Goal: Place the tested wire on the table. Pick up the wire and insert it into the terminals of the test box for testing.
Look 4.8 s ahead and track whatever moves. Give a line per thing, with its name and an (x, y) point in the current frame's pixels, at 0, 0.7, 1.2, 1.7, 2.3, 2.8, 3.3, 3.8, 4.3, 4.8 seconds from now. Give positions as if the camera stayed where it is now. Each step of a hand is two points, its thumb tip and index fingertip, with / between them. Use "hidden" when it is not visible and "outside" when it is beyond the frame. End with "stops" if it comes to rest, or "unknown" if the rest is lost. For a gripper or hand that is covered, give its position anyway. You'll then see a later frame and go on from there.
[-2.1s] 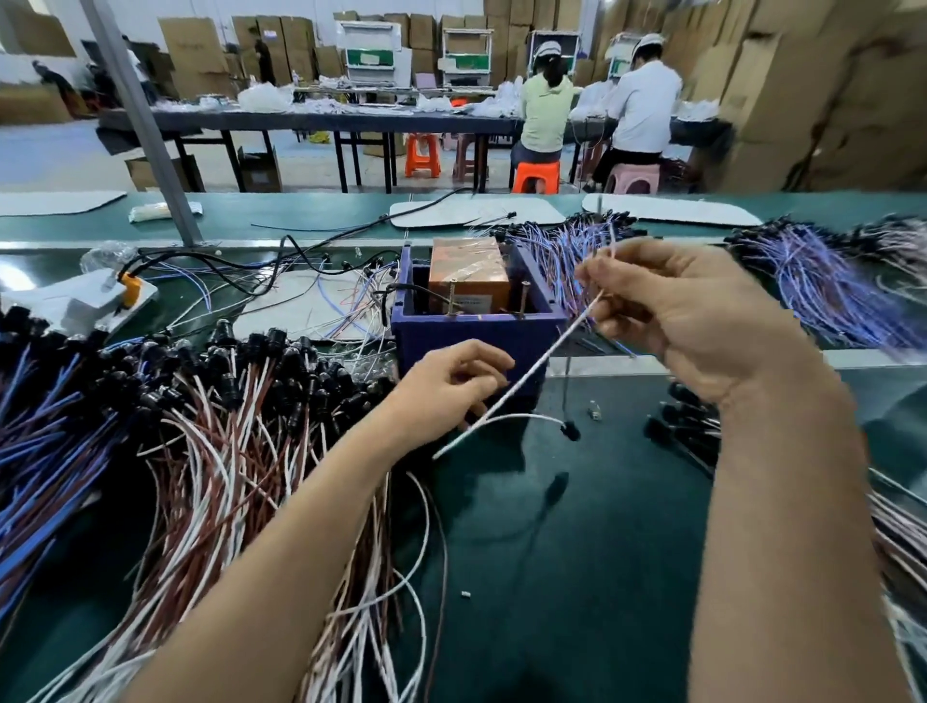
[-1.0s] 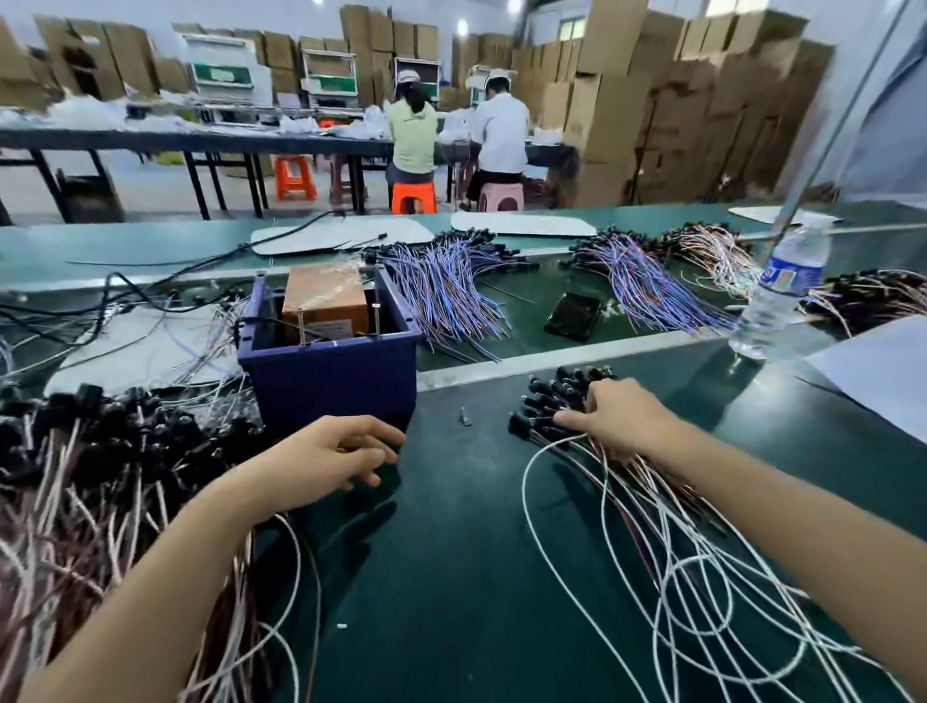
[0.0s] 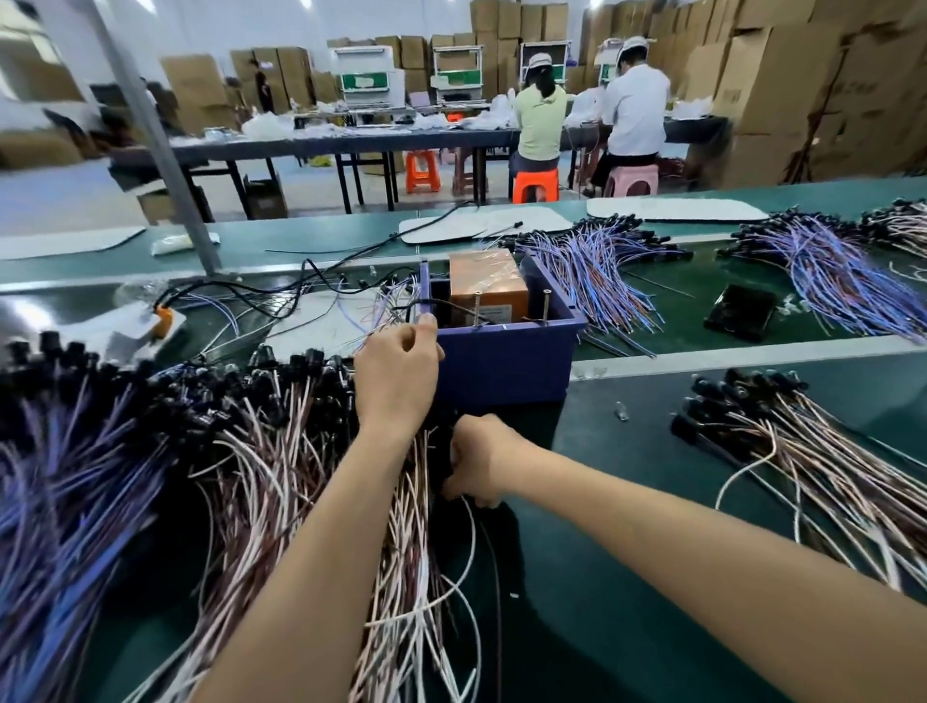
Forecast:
white and brown wire with black lamp socket: (466, 507) (597, 312) (546, 377) (519, 301) (533, 312) (561, 320) (565, 345) (565, 348) (562, 360) (560, 361)
left hand: (425, 314)/(443, 358) (484, 345)/(513, 344) (489, 354)/(511, 361) (418, 283)/(443, 269) (350, 279)/(357, 269) (385, 301)/(412, 306) (469, 339)/(487, 362) (476, 333)/(495, 357) stops
right hand: (443, 492)/(464, 478) (681, 269)/(718, 238) (558, 316)/(550, 346) (540, 322)/(536, 322) (547, 325)/(541, 315) (576, 299)/(583, 305) (575, 310)/(576, 317) (571, 311)/(574, 319) (569, 324)/(567, 333) (565, 326)/(564, 335)

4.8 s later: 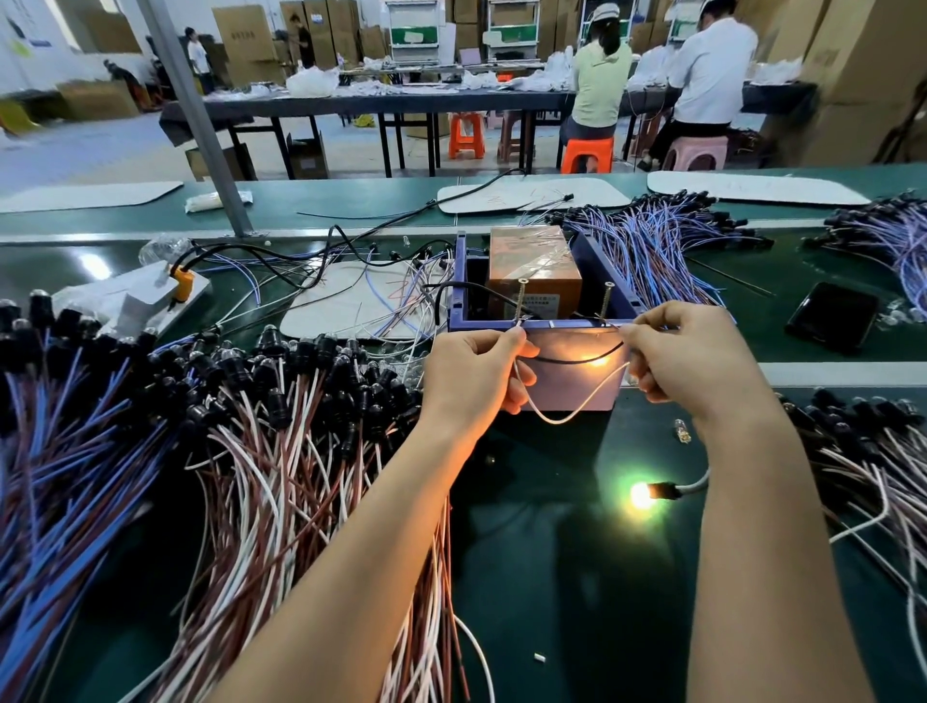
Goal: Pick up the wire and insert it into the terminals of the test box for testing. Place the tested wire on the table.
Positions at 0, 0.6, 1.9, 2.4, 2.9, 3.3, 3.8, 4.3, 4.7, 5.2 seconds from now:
white and brown wire with black lamp socket: (616, 371) (616, 368) (613, 371) (612, 372) (612, 373) (678, 300) (686, 340) outside (918, 582) (902, 598)
left hand: (515, 329)/(536, 353) (518, 323)/(541, 353) (517, 330)/(541, 354) (517, 330)/(541, 354) (518, 329)/(540, 355) (570, 379)/(619, 355) (714, 492)/(733, 434) (725, 471)/(746, 468) (778, 466)/(893, 416) outside/(913, 547)
right hand: (625, 327)/(624, 339) (625, 319)/(628, 330) (621, 326)/(621, 339) (621, 328)/(621, 338) (618, 326)/(617, 337) (691, 215)/(713, 225) (772, 200)/(767, 209) outside outside/(849, 555) (774, 452)/(758, 404)

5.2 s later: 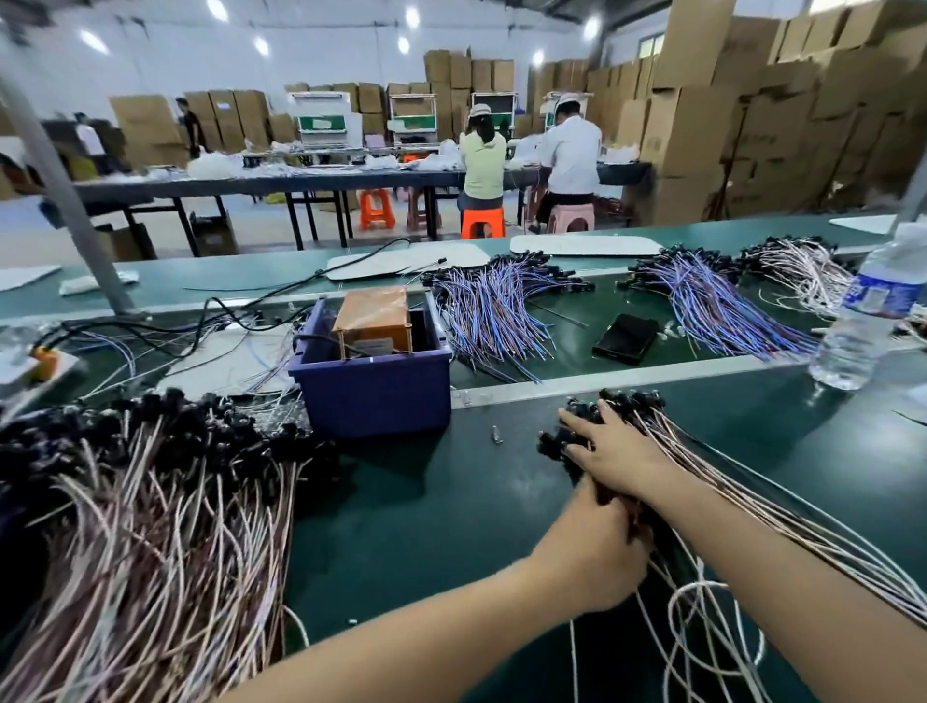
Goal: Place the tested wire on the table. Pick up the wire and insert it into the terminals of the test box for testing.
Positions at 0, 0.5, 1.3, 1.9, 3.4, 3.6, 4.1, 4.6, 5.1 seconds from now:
white and brown wire with black lamp socket: hidden hidden hidden (311, 507) (413, 389) (411, 449) (406, 475) (436, 484) (442, 483)
left hand: (632, 520)/(633, 488) (447, 528)/(463, 501) (299, 498)/(307, 486) (323, 476)/(324, 438) (179, 325)/(222, 314) (223, 357)/(259, 362) (339, 361)/(356, 368) (360, 385)/(367, 393) (357, 390)/(361, 397)
right hand: (562, 440)/(554, 406) (569, 450)/(552, 405) (352, 443)/(330, 405) (338, 467)/(338, 457) (559, 421)/(562, 420) (539, 446)/(546, 438) (400, 534)/(412, 515) (422, 590)/(424, 567) (482, 575)/(466, 569)

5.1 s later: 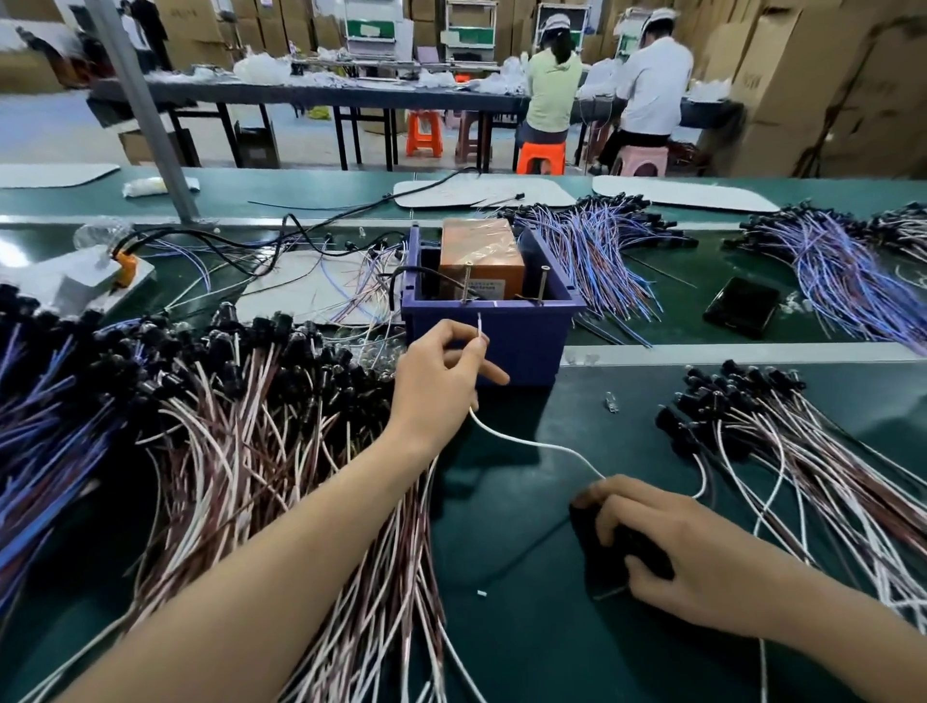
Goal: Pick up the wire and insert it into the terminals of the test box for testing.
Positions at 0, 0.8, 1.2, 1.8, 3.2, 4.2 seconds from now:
white and brown wire with black lamp socket: (579, 457) (597, 511) (551, 440) (537, 434) stops
left hand: (478, 337)/(483, 347) (466, 335)/(476, 350) (449, 315)/(451, 325) (454, 327)/(458, 320) (461, 332)/(464, 328) (461, 332)/(472, 299)
right hand: (624, 564)/(606, 555) (609, 367)/(623, 363) (568, 307)/(569, 293) (556, 311)/(558, 322) (537, 321)/(530, 334) (539, 322)/(532, 335)

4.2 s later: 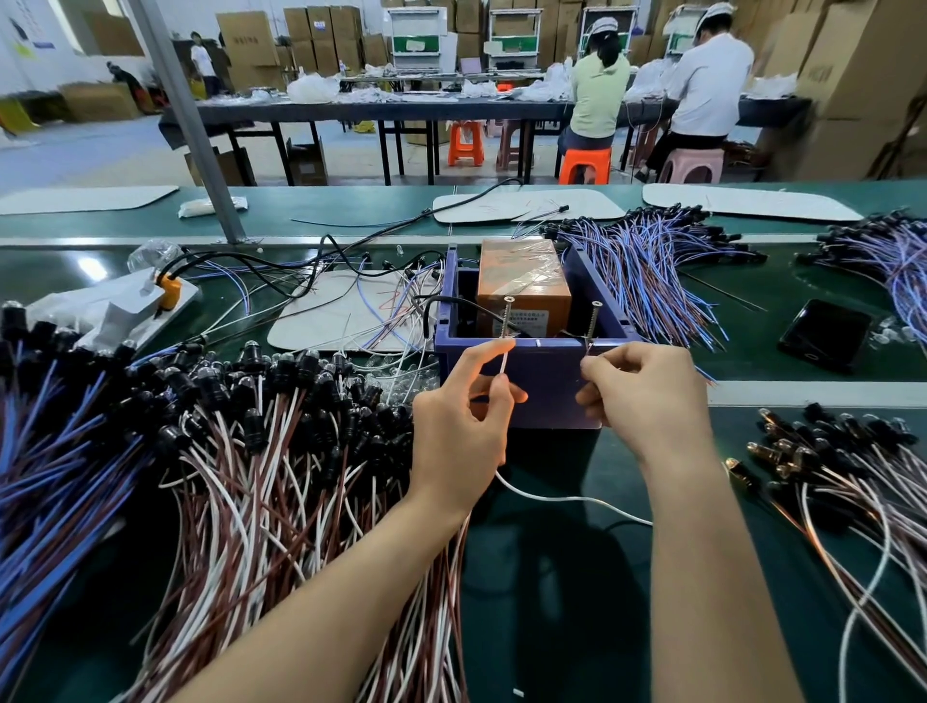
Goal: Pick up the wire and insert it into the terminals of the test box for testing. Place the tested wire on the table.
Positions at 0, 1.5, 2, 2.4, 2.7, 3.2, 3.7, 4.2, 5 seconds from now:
white and brown wire with black lamp socket: (587, 499) (649, 570) (676, 546) (660, 564) (736, 611) outside hidden hidden hidden
white and brown wire with black lamp socket: hidden hidden hidden hidden hidden hidden hidden (454, 560) (514, 509)
left hand: (500, 374)/(512, 338) (587, 464)/(569, 523) (707, 547)/(708, 523) (661, 492)/(654, 448) (665, 484)/(661, 464) outside (501, 506)/(502, 453) (460, 498)/(473, 460) (528, 495)/(549, 515)
right hand: (588, 362)/(580, 379) (682, 466)/(725, 465) (732, 471)/(727, 456) (729, 499)/(730, 491) (848, 532)/(828, 526) (840, 514)/(852, 534) (646, 480)/(671, 505) (473, 480)/(480, 447) (649, 374)/(671, 364)

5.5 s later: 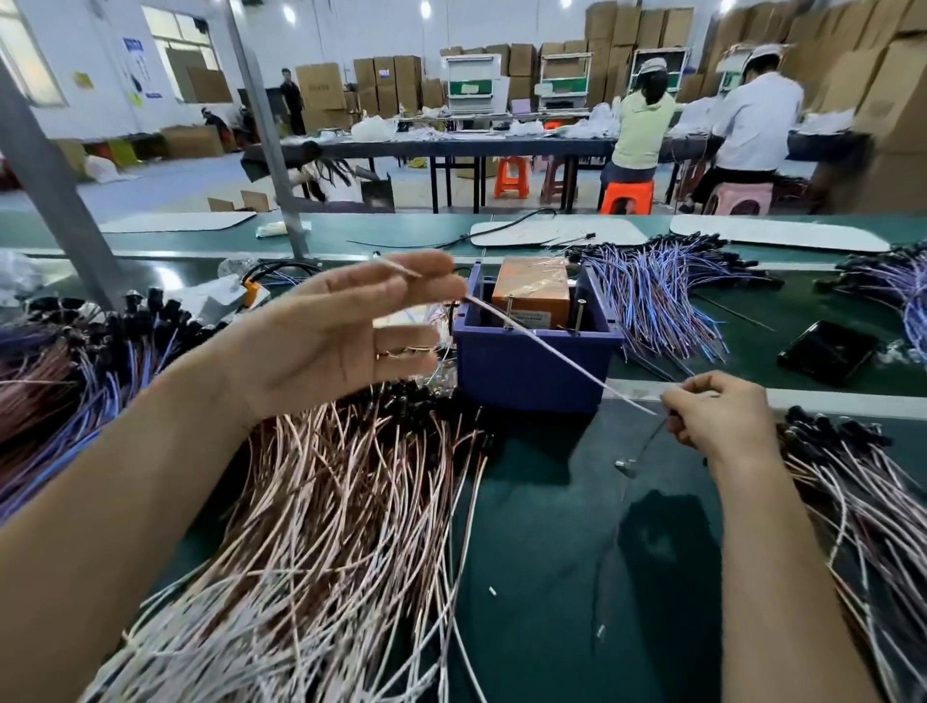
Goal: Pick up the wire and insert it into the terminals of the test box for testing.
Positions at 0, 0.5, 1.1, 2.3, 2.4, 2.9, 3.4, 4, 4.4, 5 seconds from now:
white and brown wire with black lamp socket: (572, 365) (615, 521) (540, 484) (538, 543) (544, 547) (530, 550) (536, 548) stops
left hand: (415, 296)/(462, 278) (587, 388)/(607, 416) (561, 386)/(582, 407) (496, 342)/(502, 349) (494, 342)/(501, 351) (502, 341)/(491, 343) (497, 347)/(501, 338) (497, 346)/(503, 336) stops
right hand: (657, 397)/(669, 395) (652, 370)/(658, 370) (571, 388)/(547, 350) (561, 369)/(561, 378) (591, 358)/(588, 368) (611, 365)/(590, 350) (597, 353)/(578, 350) (591, 364)/(571, 357) stops

